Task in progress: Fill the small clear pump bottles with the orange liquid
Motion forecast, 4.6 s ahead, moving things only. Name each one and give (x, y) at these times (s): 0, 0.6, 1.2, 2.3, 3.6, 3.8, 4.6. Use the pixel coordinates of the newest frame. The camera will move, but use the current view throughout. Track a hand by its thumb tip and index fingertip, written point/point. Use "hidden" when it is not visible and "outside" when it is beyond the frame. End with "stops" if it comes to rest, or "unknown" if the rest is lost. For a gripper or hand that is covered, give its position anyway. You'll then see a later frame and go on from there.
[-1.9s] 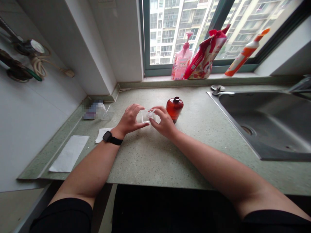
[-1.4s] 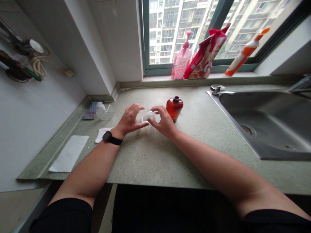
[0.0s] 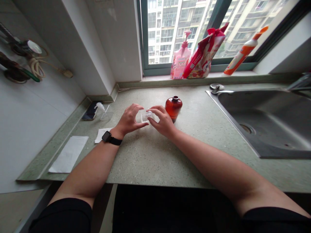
small clear square pump bottle: (147, 116) (147, 117) (147, 117) (146, 116) (210, 96) (207, 97) (202, 102)
left hand: (149, 124)/(145, 111) (149, 124)/(145, 111) (149, 124)/(145, 110) (151, 125)/(144, 108) (145, 118)/(147, 110) stops
right hand: (148, 118)/(146, 113) (148, 117)/(147, 113) (147, 117)/(146, 113) (147, 116)/(146, 112) (202, 91)/(204, 92) (200, 93)/(202, 93) (195, 97)/(197, 96)

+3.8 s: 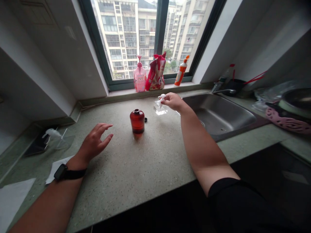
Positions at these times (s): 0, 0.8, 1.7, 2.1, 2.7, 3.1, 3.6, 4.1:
small clear square pump bottle: (161, 107) (160, 111) (153, 114) stops
small clear square pump bottle: (61, 142) (61, 142) (61, 142) (61, 140) (60, 137) (91, 126) (110, 133) (111, 136)
white pump head with tube: (52, 134) (52, 134) (52, 134) (55, 132) (57, 130) (88, 128) (109, 131) (108, 137)
left hand: (112, 135)/(113, 127) (112, 135)/(113, 128) (102, 129)/(102, 124) (66, 125)/(47, 118) (70, 131)/(51, 122) (101, 130)/(87, 116) (112, 141)/(111, 127) (112, 140)/(110, 134)
right hand: (158, 103)/(160, 103) (156, 106)/(158, 105) (172, 85)/(170, 76) (142, 103)/(133, 107) (121, 141)/(111, 148) (115, 140)/(111, 126) (118, 139)/(114, 121) (119, 140)/(114, 127)

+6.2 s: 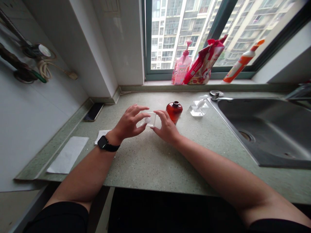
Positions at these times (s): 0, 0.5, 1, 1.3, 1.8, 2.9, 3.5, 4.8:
white pump head with tube: (147, 120) (146, 121) (147, 121) (147, 121) (147, 121) (146, 121) (146, 121) (127, 113)
left hand: (146, 124)/(150, 117) (147, 124)/(150, 119) (149, 126)/(148, 119) (145, 124)/(152, 113) (148, 125)/(150, 117) (150, 126)/(147, 119) (150, 126)/(145, 119) (126, 116)/(127, 111)

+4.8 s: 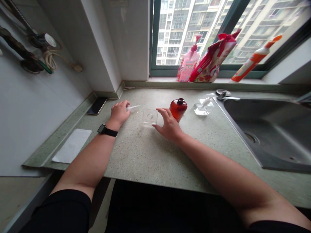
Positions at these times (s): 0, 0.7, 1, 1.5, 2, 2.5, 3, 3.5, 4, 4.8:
small clear square pump bottle: (150, 117) (149, 116) (152, 111) (153, 115) (155, 119) (155, 120) (154, 120) (154, 120) (156, 120) (161, 123)
amber bottle of orange liquid: (178, 109) (178, 109) (178, 109) (178, 109) (178, 109) (177, 111) (177, 111) (177, 110) (186, 107) (182, 113)
left hand: (129, 112)/(130, 106) (134, 111)/(132, 106) (146, 117)/(145, 100) (154, 124)/(150, 108) (157, 126)/(153, 113) (155, 128)/(152, 110) (155, 129)/(153, 113) (155, 127)/(151, 115) (157, 127)/(153, 113) (162, 131)/(159, 116)
right hand: (155, 125)/(155, 110) (154, 124)/(154, 109) (155, 122)/(157, 105) (164, 122)/(161, 105) (205, 91)/(207, 81) (177, 115)/(183, 105) (170, 116)/(180, 106) (170, 115)/(180, 104) (179, 116)/(188, 98) (180, 123)/(181, 105)

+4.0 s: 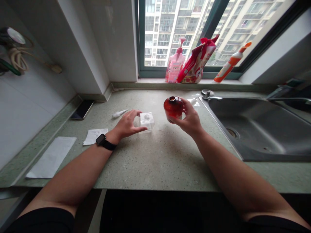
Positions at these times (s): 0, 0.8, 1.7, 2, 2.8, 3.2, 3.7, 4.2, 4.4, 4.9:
amber bottle of orange liquid: (173, 109) (170, 114) (169, 115) stops
left hand: (148, 129)/(143, 115) (152, 133)/(149, 118) stops
right hand: (168, 117)/(176, 100) (169, 124)/(169, 106) (171, 123)/(165, 108) (171, 122)/(165, 107) (171, 123)/(164, 107) (171, 123)/(165, 107) (171, 122)/(164, 108) stops

